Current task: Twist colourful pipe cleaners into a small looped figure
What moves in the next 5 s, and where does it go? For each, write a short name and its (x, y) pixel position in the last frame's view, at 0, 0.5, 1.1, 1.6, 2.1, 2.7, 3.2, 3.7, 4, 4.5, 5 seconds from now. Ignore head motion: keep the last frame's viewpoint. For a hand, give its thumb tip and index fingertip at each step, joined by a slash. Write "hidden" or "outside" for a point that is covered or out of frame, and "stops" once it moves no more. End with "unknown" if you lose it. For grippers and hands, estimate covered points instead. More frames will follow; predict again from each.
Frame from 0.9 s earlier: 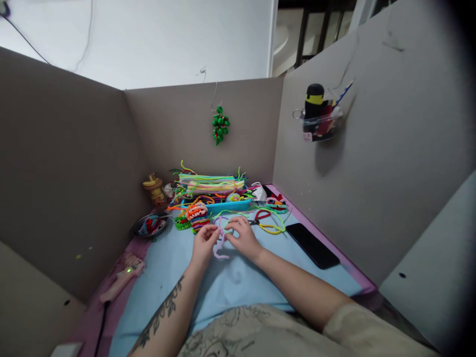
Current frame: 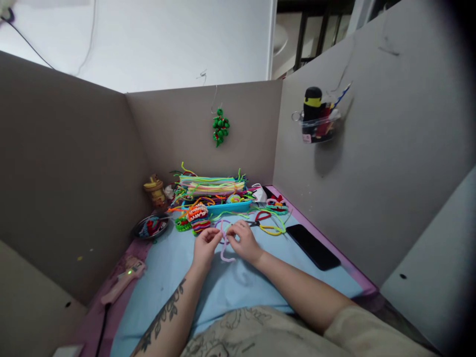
right hand: (229, 235)/(227, 238) (228, 235)/(226, 237) (226, 237)/(225, 236) (229, 234)/(228, 237) (231, 232)/(229, 230) (232, 227)/(231, 231) (227, 231)/(227, 234) (229, 229)/(229, 232) (243, 215)/(242, 218) (238, 222)/(237, 224) (248, 218)/(245, 221)

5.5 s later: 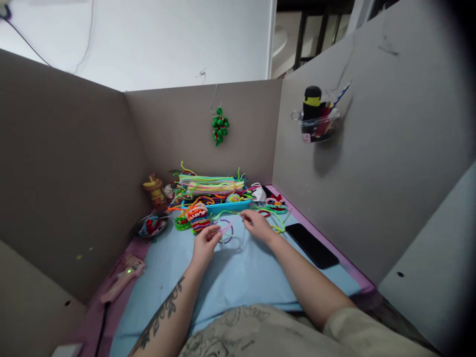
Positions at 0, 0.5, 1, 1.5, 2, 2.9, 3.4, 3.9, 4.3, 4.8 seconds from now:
left hand: (222, 234)/(220, 228) (223, 234)/(217, 230) (223, 234)/(217, 230) (222, 235)/(218, 232) (216, 230)/(209, 228) (222, 234)/(215, 231) (225, 236)/(217, 231) stops
right hand: (245, 221)/(239, 217) (239, 221)/(237, 223) (231, 232)/(232, 236) (227, 238)/(226, 234) (225, 243)/(222, 239) (231, 231)/(229, 230) (229, 232)/(227, 234) (227, 237)/(222, 236) (227, 235)/(223, 238) (226, 233)/(225, 233)

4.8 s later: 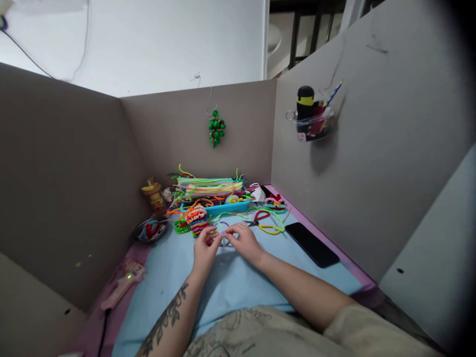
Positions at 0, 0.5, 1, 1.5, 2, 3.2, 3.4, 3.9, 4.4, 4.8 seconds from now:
lilac pipe cleaner loop figure: (222, 232) (224, 232) (220, 232) (210, 227) (212, 231) (227, 233) (228, 233) (225, 232) stops
left hand: (222, 236)/(217, 230) (225, 238)/(220, 232) (214, 231)/(210, 227) (210, 230)/(204, 227) (210, 230)/(204, 227) (226, 240)/(222, 234) (227, 241)/(223, 235) (219, 234)/(216, 231) (225, 238)/(222, 233) (222, 235)/(218, 232)
right hand: (225, 235)/(225, 235) (228, 234)/(228, 238) (228, 231)/(231, 230) (226, 242)/(226, 246) (225, 263)/(220, 261) (228, 234)/(230, 235) (228, 235)/(230, 237) (232, 227)/(232, 231) (227, 232)/(229, 236) (241, 219)/(240, 217)

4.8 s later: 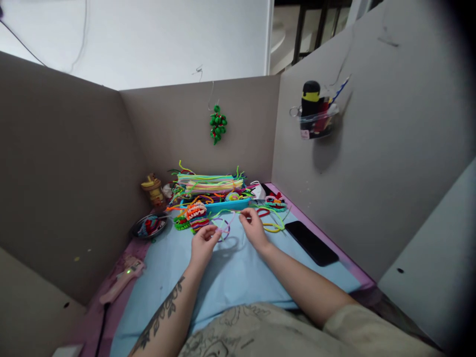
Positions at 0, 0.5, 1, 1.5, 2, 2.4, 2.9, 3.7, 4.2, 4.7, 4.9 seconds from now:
right hand: (241, 216)/(240, 214) (241, 219)/(237, 218) (235, 225)/(233, 224) (227, 236)/(224, 233) (225, 240)/(229, 214) (223, 240)/(232, 214) (226, 236)/(229, 221) (227, 245)/(224, 242) (228, 231)/(227, 231) (227, 232)/(226, 236) (227, 232)/(226, 236)

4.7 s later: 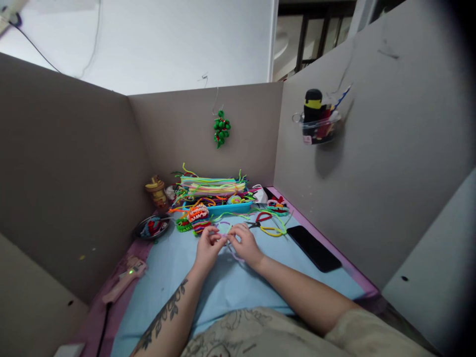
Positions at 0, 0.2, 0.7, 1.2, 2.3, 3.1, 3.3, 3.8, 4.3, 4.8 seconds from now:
left hand: (226, 238)/(218, 232) (227, 239)/(218, 233) (218, 231)/(209, 230) (219, 232)/(211, 228) (227, 237)/(218, 230) (224, 237)/(220, 231) (227, 239)/(222, 229) stops
right hand: (230, 235)/(228, 238) (230, 235)/(228, 238) (225, 248)/(221, 249) (225, 244)/(222, 231) (231, 234)/(231, 229) (233, 228)/(233, 232) (231, 230)/(232, 233) (230, 233)/(231, 233) (231, 233)/(233, 234) (227, 235)/(228, 238)

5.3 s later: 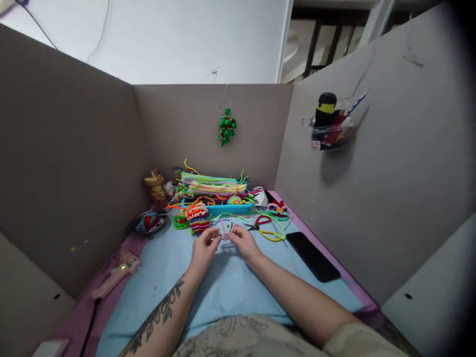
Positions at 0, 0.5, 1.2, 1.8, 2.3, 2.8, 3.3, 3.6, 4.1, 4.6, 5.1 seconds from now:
left hand: (222, 238)/(219, 231) (224, 241)/(225, 240) (225, 237)/(219, 233) (225, 237)/(219, 233) (226, 238)/(220, 234) (227, 240)/(221, 235) (226, 239)/(220, 233) (224, 238)/(219, 231) (224, 237)/(218, 232) (222, 236)/(216, 231) (224, 237)/(220, 234)
right hand: (229, 232)/(229, 237) (228, 235)/(229, 240) (228, 234)/(230, 235) (238, 225)/(237, 225) (238, 229)/(234, 230) (239, 228)/(235, 228) (231, 236)/(232, 236) (227, 247)/(226, 236) (229, 237)/(230, 235) (227, 251)/(217, 248) (230, 236)/(228, 237)

